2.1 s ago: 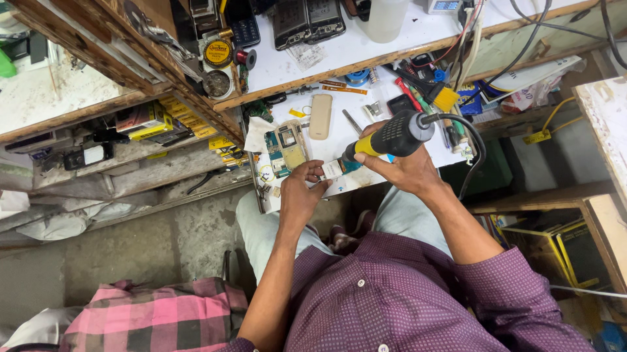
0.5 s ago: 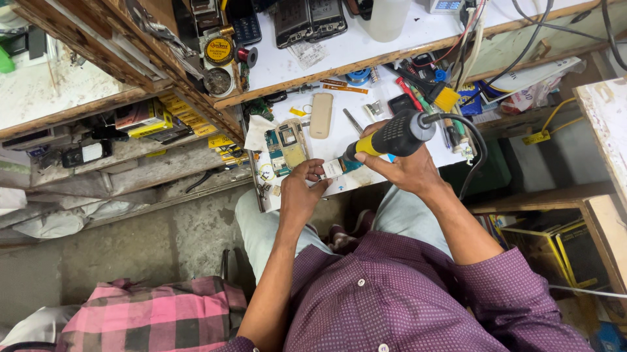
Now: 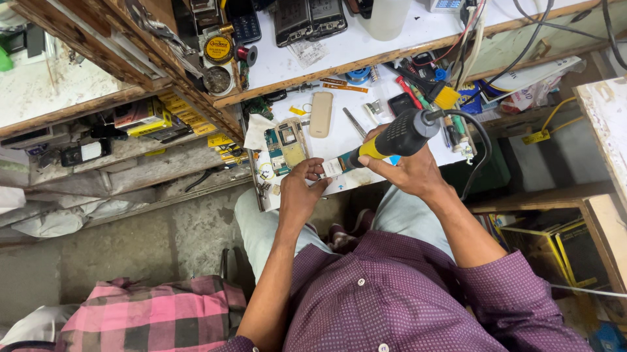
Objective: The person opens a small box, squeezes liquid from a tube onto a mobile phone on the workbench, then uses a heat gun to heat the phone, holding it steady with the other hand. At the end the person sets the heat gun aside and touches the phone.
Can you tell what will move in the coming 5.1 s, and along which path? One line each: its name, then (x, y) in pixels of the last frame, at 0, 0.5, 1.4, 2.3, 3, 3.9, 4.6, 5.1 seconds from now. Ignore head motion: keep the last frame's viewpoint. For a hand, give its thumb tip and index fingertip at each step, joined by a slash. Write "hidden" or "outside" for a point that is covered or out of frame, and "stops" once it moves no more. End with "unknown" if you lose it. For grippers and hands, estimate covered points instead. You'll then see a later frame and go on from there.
black and yellow heat gun: (393, 137) (395, 138) (396, 134) (395, 130) (391, 131) (388, 131) (428, 142) (493, 162)
right hand: (363, 163)/(369, 144) (366, 163)/(371, 145) (365, 161)/(371, 141) (362, 154)/(368, 134) (359, 159)/(367, 140) (357, 155)/(364, 135) (384, 150)/(394, 134) (457, 159)/(478, 141)

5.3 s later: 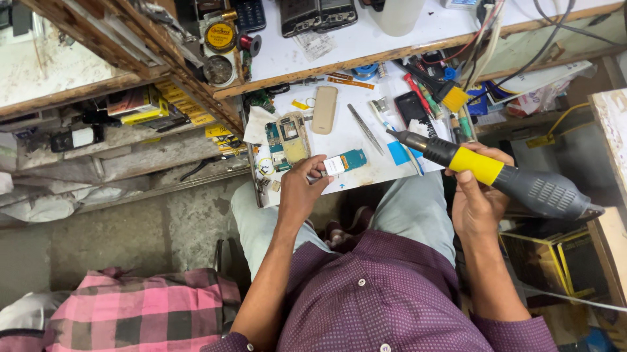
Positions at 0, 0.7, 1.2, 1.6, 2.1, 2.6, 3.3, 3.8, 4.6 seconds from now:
black and yellow heat gun: (500, 176) (459, 145) (422, 133) (415, 128) (409, 125) (409, 126) (407, 125) (401, 123) (394, 131)
left hand: (330, 180)/(323, 156) (330, 168)/(323, 146) stops
right hand: (464, 172)/(484, 154) (412, 152)/(439, 130) (380, 144)/(395, 123) (375, 141)/(389, 118) (371, 139)/(384, 117) (371, 141)/(385, 117) (370, 142)/(381, 118) (367, 140)/(375, 117) (360, 148)/(370, 122)

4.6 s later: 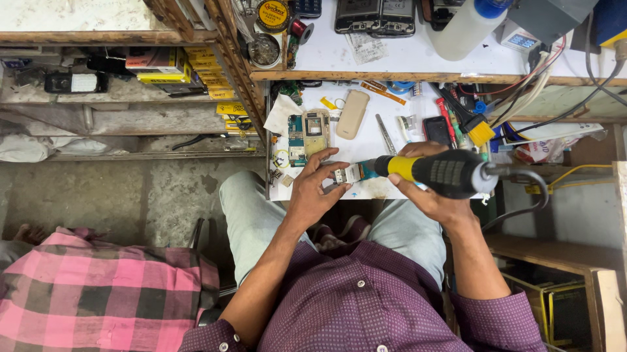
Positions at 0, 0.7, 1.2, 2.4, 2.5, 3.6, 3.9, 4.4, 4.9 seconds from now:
black and yellow heat gun: (431, 171) (428, 201) (427, 192) (427, 180) (427, 180) (430, 179) (432, 175) (428, 170) (428, 171)
right hand: (392, 178)/(410, 156) (389, 203)/(407, 178) (388, 195)/(404, 172) (388, 186)/(404, 161) (388, 186)/(403, 161) (391, 187)/(408, 162) (391, 183)/(407, 159) stops

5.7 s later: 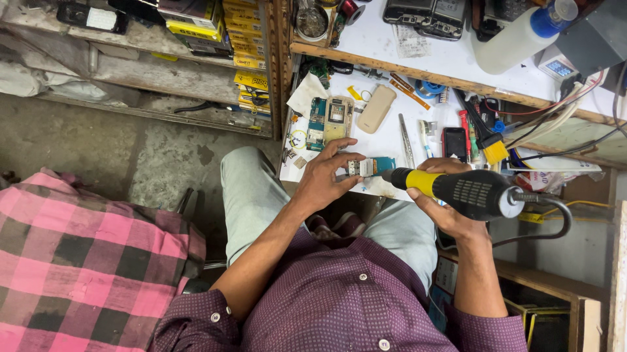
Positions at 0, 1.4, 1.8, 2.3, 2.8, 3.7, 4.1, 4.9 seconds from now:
black and yellow heat gun: (453, 189) (454, 177) (453, 175) (455, 174) (455, 175) (460, 181) (460, 180) (458, 176)
left hand: (360, 182)/(362, 158) (360, 182)/(363, 158) (360, 183)/(364, 158) (360, 182)/(364, 158) (360, 182)/(363, 158) (360, 180)/(362, 158) (359, 181)/(364, 156) (348, 173)/(362, 156)
right hand: (411, 191)/(434, 169) (410, 179)/(434, 159) (411, 178)/(433, 156) (411, 177)/(432, 158) (412, 178)/(432, 160) (417, 183)/(437, 164) (416, 183)/(437, 164) (415, 177)/(434, 160)

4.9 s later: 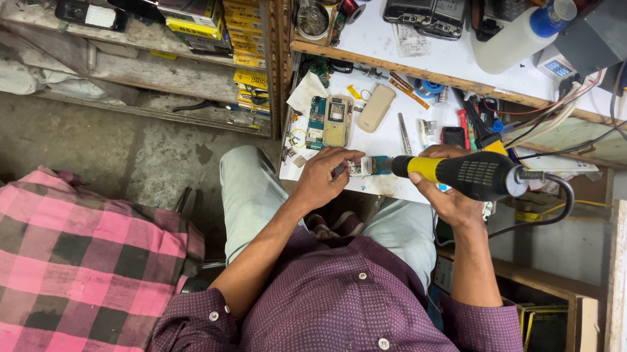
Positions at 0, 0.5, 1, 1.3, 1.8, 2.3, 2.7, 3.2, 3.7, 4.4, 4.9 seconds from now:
black and yellow heat gun: (455, 173) (454, 165) (456, 165) (454, 165) (474, 177) (471, 176) (460, 174) (443, 178) (442, 173) (452, 168) (442, 182)
right hand: (413, 175)/(431, 158) (412, 169)/(432, 152) (413, 167)/(430, 153) (412, 167)/(427, 153) (425, 177)/(442, 163) (424, 178)/(440, 163) (417, 176)/(433, 160) (404, 184)/(421, 162) (405, 182)/(419, 163) (413, 176)/(429, 158) (406, 189)/(424, 170)

